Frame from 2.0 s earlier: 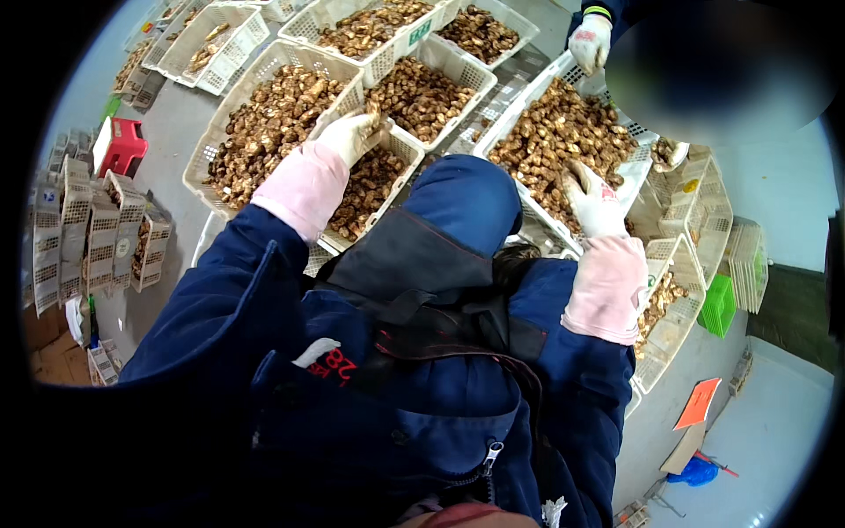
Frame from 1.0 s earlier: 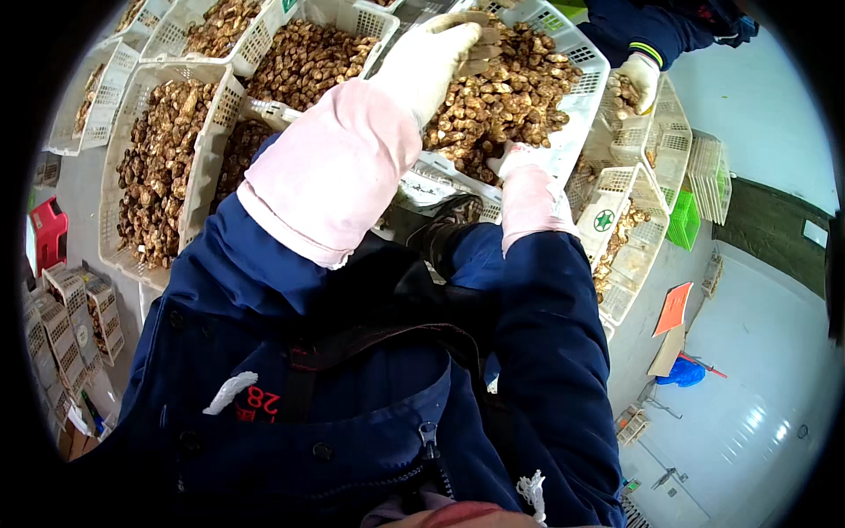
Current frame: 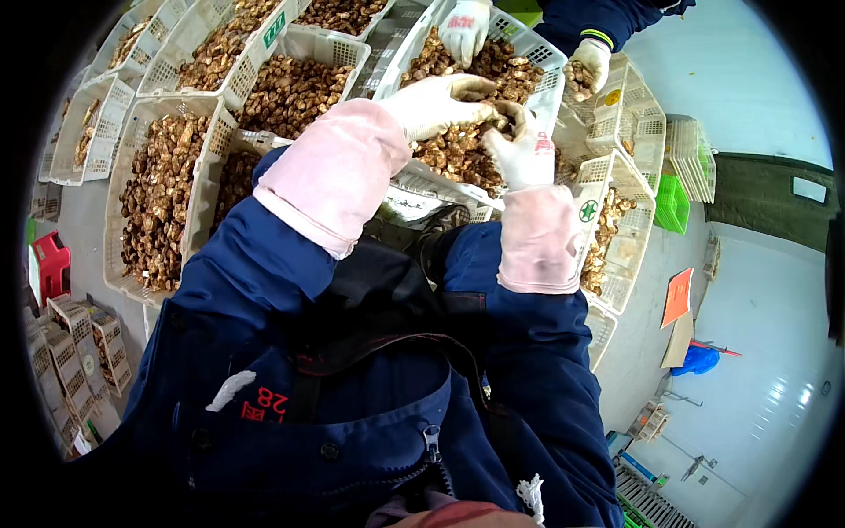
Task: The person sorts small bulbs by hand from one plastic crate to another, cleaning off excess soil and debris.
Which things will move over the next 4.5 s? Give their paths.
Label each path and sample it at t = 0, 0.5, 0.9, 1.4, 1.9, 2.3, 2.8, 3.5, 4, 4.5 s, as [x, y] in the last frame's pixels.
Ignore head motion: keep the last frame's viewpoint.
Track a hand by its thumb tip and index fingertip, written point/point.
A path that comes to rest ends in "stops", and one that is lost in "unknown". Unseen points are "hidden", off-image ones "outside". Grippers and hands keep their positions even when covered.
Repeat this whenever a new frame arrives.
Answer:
handful of brown bulbs: [504, 123] [491, 96] [463, 68] [432, 84] [483, 88] [433, 82] [433, 82] [485, 100] [482, 90] [489, 82]
left hand: [489, 107]/[496, 88] [469, 82]/[476, 79] [442, 52]/[461, 53] [448, 55]/[450, 45] [484, 88]/[469, 74] [452, 50]/[458, 49] [454, 59]/[456, 56] [478, 98]/[479, 92] [479, 84]/[473, 82] [479, 68]/[480, 67]
right hand: [486, 129]/[498, 108] [481, 118]/[502, 85] [508, 121]/[516, 106] [475, 105]/[487, 90] [480, 107]/[493, 89] [466, 112]/[476, 95] [461, 112]/[473, 98] [483, 112]/[500, 95] [481, 95]/[491, 80] [486, 97]/[506, 67]

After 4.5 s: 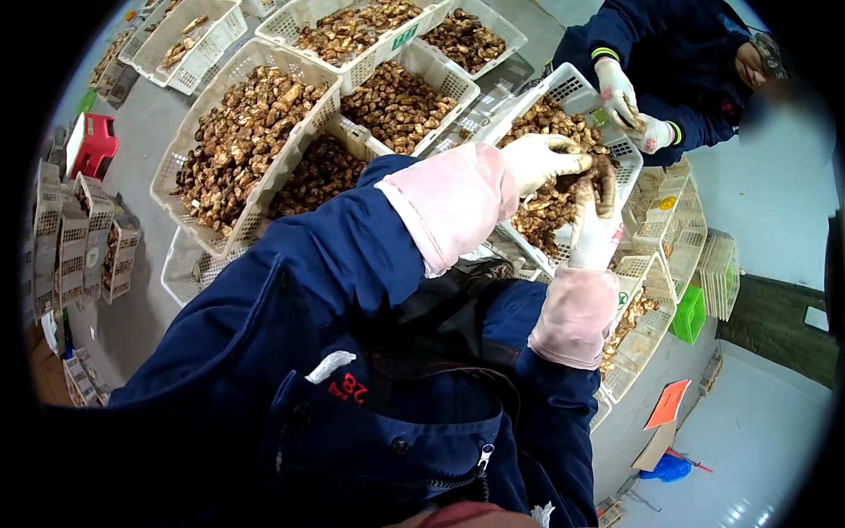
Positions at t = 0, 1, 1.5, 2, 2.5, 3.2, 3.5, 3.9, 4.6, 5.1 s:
handful of brown bulbs: [591, 169] [364, 153] [286, 166] [260, 150] hidden hidden hidden hidden hidden hidden
left hand: [592, 156]/[588, 153] [350, 114]/[375, 112] [270, 151]/[290, 147] [240, 136]/[256, 132] [228, 170]/[225, 166] [228, 142]/[222, 138] [428, 59]/[449, 49] [535, 111]/[543, 111] [546, 119]/[552, 118] [573, 148]/[573, 149]
right hand: [586, 180]/[607, 160] [568, 171]/[582, 159] [561, 168]/[573, 152] [559, 172]/[574, 158] [549, 174]/[563, 159] [563, 183]/[574, 167] [598, 215]/[602, 206] [552, 211]/[558, 208] [546, 189]/[556, 196] [586, 200]/[599, 181]

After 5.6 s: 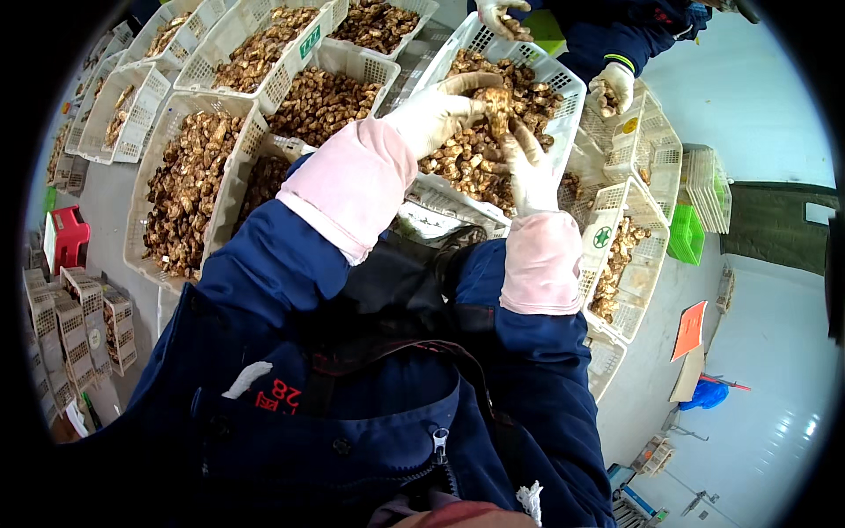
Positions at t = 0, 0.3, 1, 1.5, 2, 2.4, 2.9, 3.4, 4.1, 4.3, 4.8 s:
large long-stemmed tan bulb: [496, 108] [500, 110] [579, 323] hidden hidden hidden hidden hidden hidden hidden hidden
left hand: [484, 106]/[497, 81] [479, 114]/[500, 81] [470, 101]/[482, 93] [470, 113]/[480, 106] [476, 105]/[482, 99] [471, 93]/[482, 89] [474, 94]/[486, 90] [483, 106]/[477, 94] [470, 75]/[476, 74] [464, 79]/[468, 78] [477, 82]/[478, 77]
right hand: [504, 136]/[509, 123] [510, 140]/[521, 122] [574, 335]/[567, 328] [533, 329]/[540, 326] [560, 200]/[561, 188] [507, 201]/[506, 182] [491, 187]/[504, 173] [497, 129]/[498, 113] [475, 162]/[486, 149] [493, 145]/[506, 140] [510, 94]/[511, 79]

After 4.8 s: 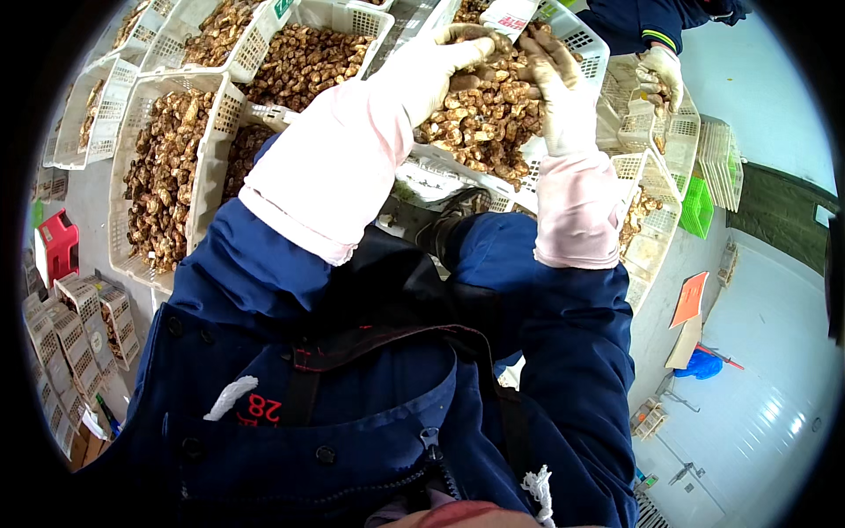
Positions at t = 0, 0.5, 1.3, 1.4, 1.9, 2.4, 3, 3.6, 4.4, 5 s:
handful of dark brown bulbs: [499, 48] [499, 37] [450, 30] [450, 31] [460, 37] [473, 51] [500, 69] [504, 77] hidden hidden
left hand: [492, 44]/[492, 36] [478, 2]/outside [450, 11]/[459, 3] [454, 12]/[464, 3] outside [468, 25]/[483, 27] [491, 40]/[508, 44] [489, 33]/[521, 50] [445, 16]/[467, 25] [436, 7]/[462, 14]
right hand: [532, 59]/[532, 39] [496, 144]/[512, 131] [520, 101]/[519, 89] [517, 104]/[518, 91] [516, 167]/[523, 150] [561, 116]/[559, 104] [547, 101]/[539, 91] [522, 85]/[552, 68] [566, 260]/[575, 254] [493, 151]/[489, 137]

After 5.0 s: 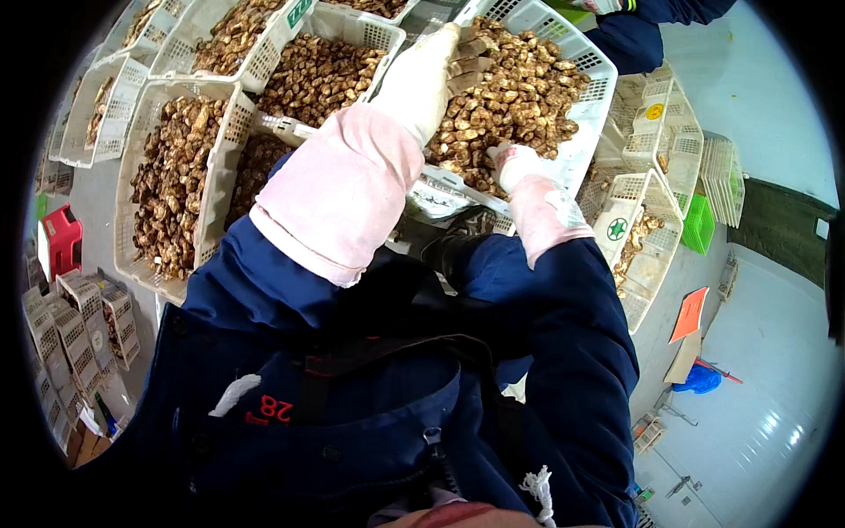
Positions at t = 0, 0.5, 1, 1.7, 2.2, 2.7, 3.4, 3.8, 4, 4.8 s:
pale-stemmed brown bulb: hidden [522, 99] [449, 59] hidden hidden hidden hidden hidden hidden hidden
handful of long tan bulbs: hidden hidden hidden hidden hidden hidden [488, 86] [479, 77] [475, 74] [472, 75]
left hand: [448, 29]/[474, 36] [489, 62]/[502, 59] [439, 38]/[449, 44] [399, 7]/[422, 4] [430, 5]/[449, 6] [442, 13]/[461, 12] [501, 66]/[508, 58] [487, 54]/[492, 45] [482, 51]/[487, 42] [482, 49]/[493, 46]
right hand: [499, 169]/[495, 155] [518, 120]/[539, 96] [499, 115]/[521, 79] [478, 157]/[488, 136] [503, 138]/[508, 121] [455, 165]/[464, 152] [553, 88]/[563, 74] [533, 117]/[550, 105] [517, 122]/[535, 111] [482, 140]/[491, 127]

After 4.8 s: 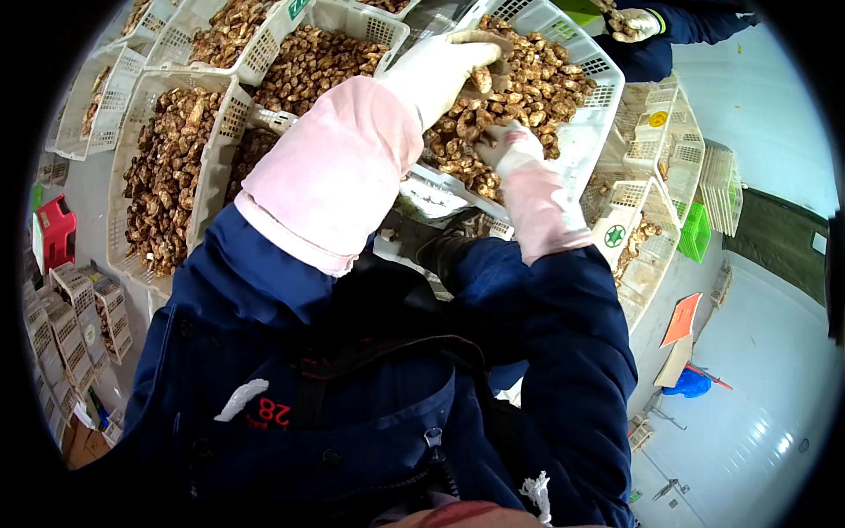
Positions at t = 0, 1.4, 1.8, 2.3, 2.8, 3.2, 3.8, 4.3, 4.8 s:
handful of long tan bulbs: [482, 79] [417, 7] [242, 210] [358, 93] [468, 129] [481, 135] [461, 72] [259, 100] [275, 180]
left hand: [495, 54]/[506, 51] [388, 29]/outside [239, 208]/[234, 185] [333, 47]/[360, 16] [485, 91]/[491, 75] [506, 99]/[511, 93] [432, 79]/[433, 61] [237, 129]/[243, 97] [250, 173]/[274, 167]
right hand: [486, 144]/[495, 130] [560, 116]/[597, 87] [564, 122]/[588, 93] [557, 136]/[566, 118] [512, 161]/[537, 142] [551, 125]/[553, 103] [547, 134]/[595, 103] [522, 120]/[547, 82] [495, 115]/[505, 80]

